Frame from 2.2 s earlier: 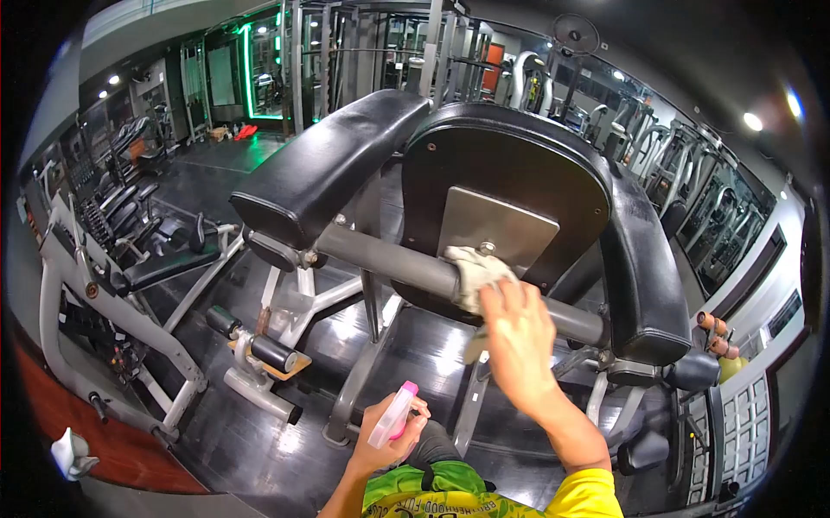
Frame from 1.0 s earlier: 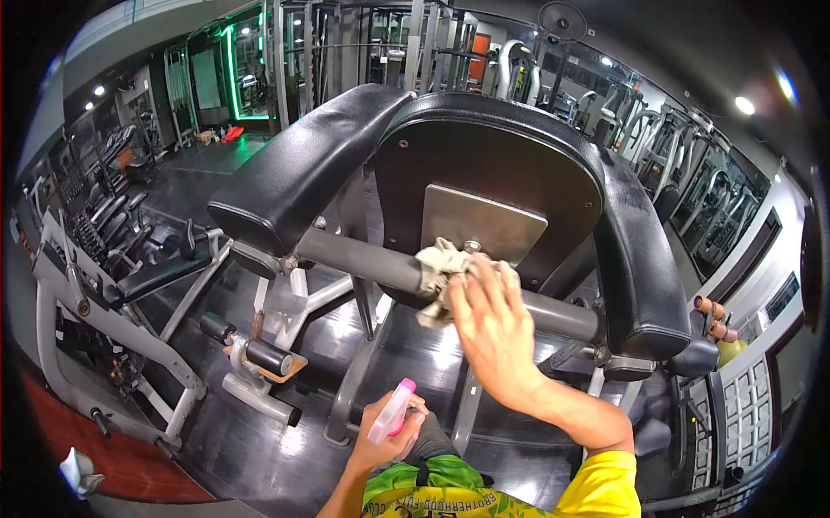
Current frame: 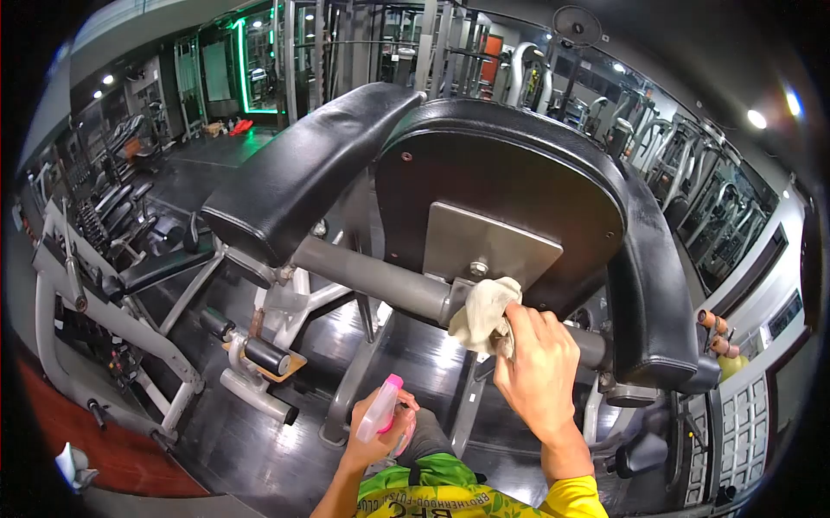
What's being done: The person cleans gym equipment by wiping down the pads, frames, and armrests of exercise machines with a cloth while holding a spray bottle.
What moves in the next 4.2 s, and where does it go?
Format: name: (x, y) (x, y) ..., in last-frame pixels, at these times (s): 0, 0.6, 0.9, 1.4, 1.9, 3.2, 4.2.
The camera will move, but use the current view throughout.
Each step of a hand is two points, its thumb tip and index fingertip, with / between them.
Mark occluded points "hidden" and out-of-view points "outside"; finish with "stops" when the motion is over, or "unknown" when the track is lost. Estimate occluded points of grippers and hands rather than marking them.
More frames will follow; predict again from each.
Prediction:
beige cleaning cloth: (486, 313) (320, 249) (399, 291) (571, 337) (567, 351) (564, 368) (607, 382)
clear spray bottle with pink nozzle: (383, 413) (352, 407) (371, 420) (407, 427) (400, 428) (401, 436) (405, 443)
left hand: (410, 412)/(408, 402) (373, 401)/(368, 389) (394, 417)/(391, 404) (431, 427)/(431, 417) (426, 428)/(426, 417) (427, 435)/(427, 426) (430, 443)/(430, 434)
right hand: (506, 351)/(504, 321) (340, 282)/(332, 253) (418, 336)/(417, 304) (583, 375)/(583, 341) (574, 384)/(580, 354) (547, 391)/(568, 371) (581, 394)/(606, 377)

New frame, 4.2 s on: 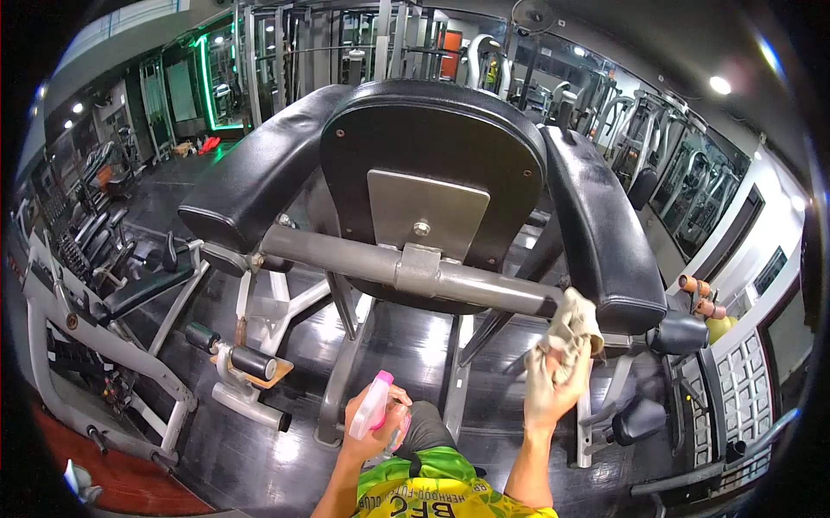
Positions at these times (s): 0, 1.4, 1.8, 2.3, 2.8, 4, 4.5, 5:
beige cleaning cloth: (571, 330) (542, 342) (515, 338) (429, 325) (337, 277) (293, 320) (294, 276) (413, 310)
clear spray bottle with pink nozzle: (379, 411) (369, 407) (356, 405) (342, 405) (305, 421) (316, 428) (318, 426) (338, 414)
left hand: (403, 408)/(402, 399) (393, 405)/(393, 396) (380, 401)/(378, 393) (367, 400)/(364, 392) (325, 412)/(318, 401) (336, 421)/(329, 410) (337, 418)/(330, 409) (358, 410)/(353, 398)
right hand: (546, 345)/(569, 325) (553, 337)/(547, 323) (518, 328)/(523, 311) (429, 314)/(435, 299) (322, 315)/(311, 283) (304, 312)/(296, 310) (310, 275)/(289, 257) (440, 320)/(423, 301)

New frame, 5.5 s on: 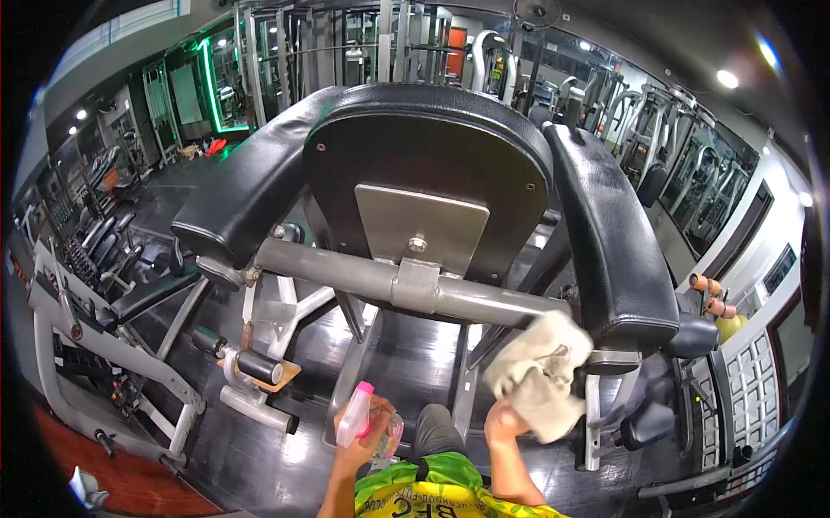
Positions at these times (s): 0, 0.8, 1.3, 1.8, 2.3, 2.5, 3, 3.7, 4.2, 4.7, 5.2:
beige cleaning cloth: (539, 372) (386, 294) (523, 331) (519, 388) (494, 347) (464, 330) (461, 360) (452, 355) (440, 337) (430, 325) (377, 321)
clear spray bottle with pink nozzle: (364, 420) (357, 429) (357, 415) (377, 412) (404, 415) (399, 420) (379, 419) stops
left hand: (386, 417)/(383, 404) (376, 422)/(372, 412) (380, 408)/(378, 402) (399, 408)/(397, 403) (425, 415)/(424, 408) (423, 419)/(422, 412) (404, 417)/(402, 410) (401, 419)/(399, 409) unknown
right hand: (504, 382)/(513, 359) (407, 340)/(394, 314) (532, 371)/(531, 343) (535, 386)/(525, 370) (478, 357)/(490, 341) (454, 327)/(458, 312) (458, 362)/(461, 348) (443, 365)/(440, 345) (441, 354)/(432, 333) (432, 334)/(423, 316) (403, 342)/(396, 327)

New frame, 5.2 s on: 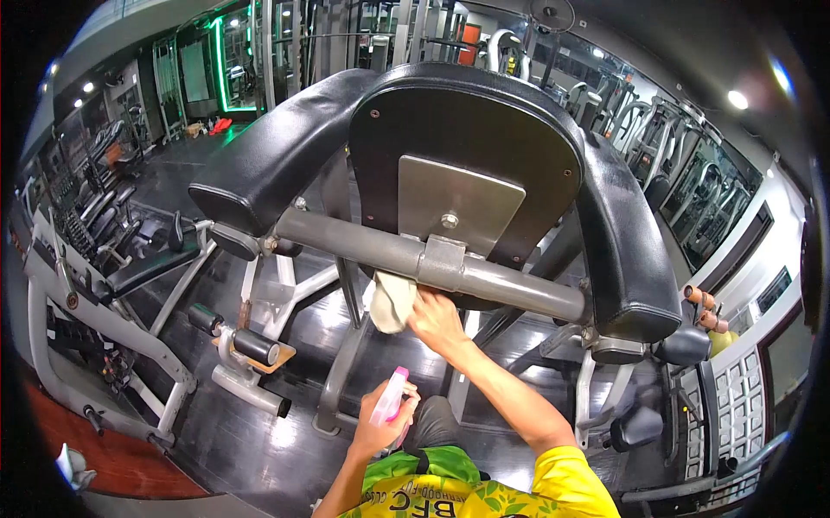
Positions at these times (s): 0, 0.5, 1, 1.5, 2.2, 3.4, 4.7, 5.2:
beige cleaning cloth: (390, 300) (415, 312) (357, 275) (330, 283) (403, 307) (498, 377) (613, 442) (643, 391)
clear spray bottle with pink nozzle: (390, 400) (375, 405) (374, 404) (365, 409) (367, 414) (478, 421) (563, 405) (553, 413)
left hand: (414, 401)/(413, 391) (398, 405)/(397, 394) (397, 404)/(396, 394) (388, 407)/(387, 397) (391, 414)/(390, 404) (500, 431)/(506, 419) (584, 415)/(582, 407) (574, 425)/(578, 416)
right hand: (415, 323)/(409, 307) (423, 334)/(421, 320) (388, 301)/(381, 281) (359, 303)/(347, 283) (423, 327)/(420, 307) (510, 382)/(512, 366) (634, 452)/(634, 434) (646, 394)/(660, 388)

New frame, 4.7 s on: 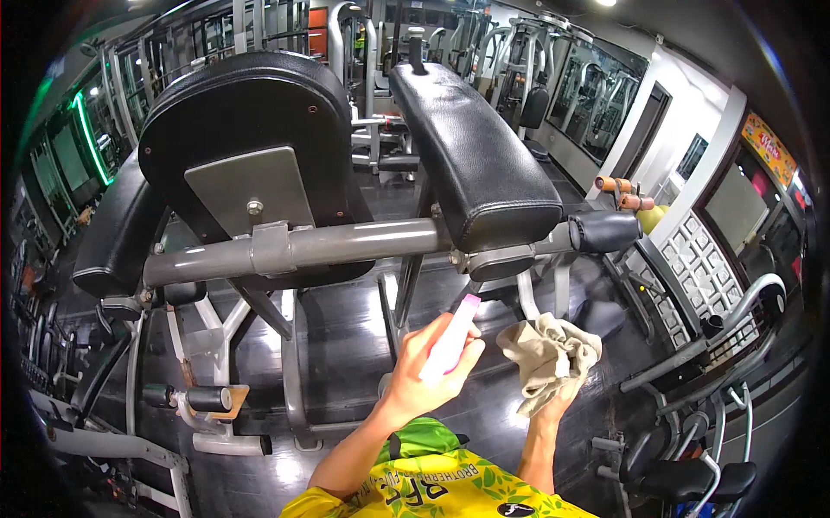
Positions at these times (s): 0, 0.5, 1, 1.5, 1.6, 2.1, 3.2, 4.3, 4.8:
beige cleaning cloth: (547, 357) (550, 295) (564, 240) (521, 267) (506, 283) (444, 319) (191, 325) (86, 280) (110, 302)
clear spray bottle with pink nozzle: (447, 343) (440, 355) (401, 366) (379, 377) (376, 379) (351, 378) (145, 426) (173, 427) (181, 433)
left hand: (478, 346)/(471, 337) (471, 359)/(470, 349) (435, 368)/(435, 354) (411, 376)/(410, 364) (407, 378)/(405, 366) (379, 374)/(379, 364) (147, 401)/(143, 399) (180, 410)/(173, 404) (189, 415)/(181, 410)
right hand: (577, 360)/(570, 341) (554, 297)/(571, 284) (539, 243)/(546, 220) (513, 278)/(520, 259) (503, 293)/(506, 270) (445, 328)/(445, 309) (195, 322)/(189, 289) (93, 309)/(78, 302) (117, 326)/(107, 310)

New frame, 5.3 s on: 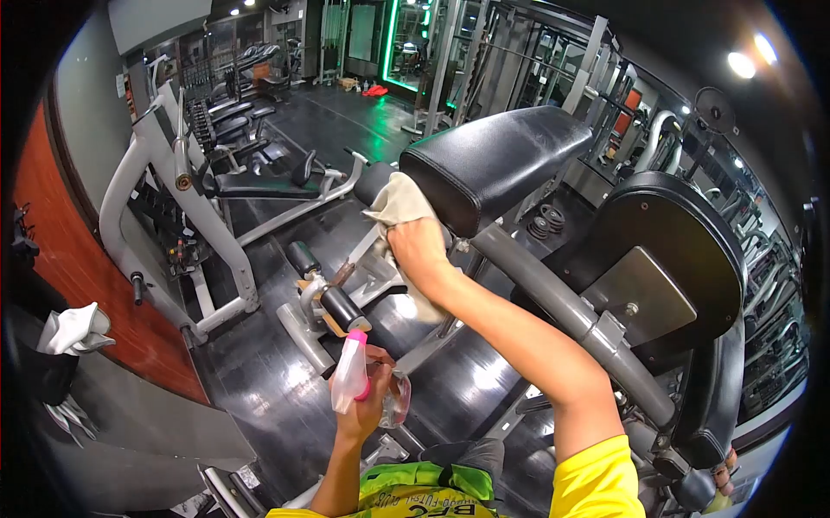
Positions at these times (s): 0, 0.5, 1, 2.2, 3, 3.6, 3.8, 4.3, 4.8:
beige cleaning cloth: (406, 214) (432, 269) (405, 209) (394, 192) (409, 219) (443, 247) (457, 248) (400, 222) (479, 305)
clear spray bottle with pink nozzle: (362, 378) (364, 385) (360, 403) (376, 408) (369, 409) (375, 412) (380, 407) (382, 413) (390, 415)
left hand: (389, 367)/(383, 356) (389, 376)/(382, 365) (387, 392)/(379, 380) (406, 401)/(401, 389) (399, 403)/(394, 391) (402, 407)/(399, 395) (408, 402)/(405, 391) (410, 409)/(405, 397) (417, 411)/(413, 399)
right hand: (396, 235)/(388, 216) (428, 292)/(414, 256) (421, 243)/(423, 235) (389, 212)/(381, 187) (410, 235)/(399, 202) (445, 257)/(442, 226) (454, 265)/(447, 234) (401, 249)/(407, 248) (489, 327)/(490, 318)

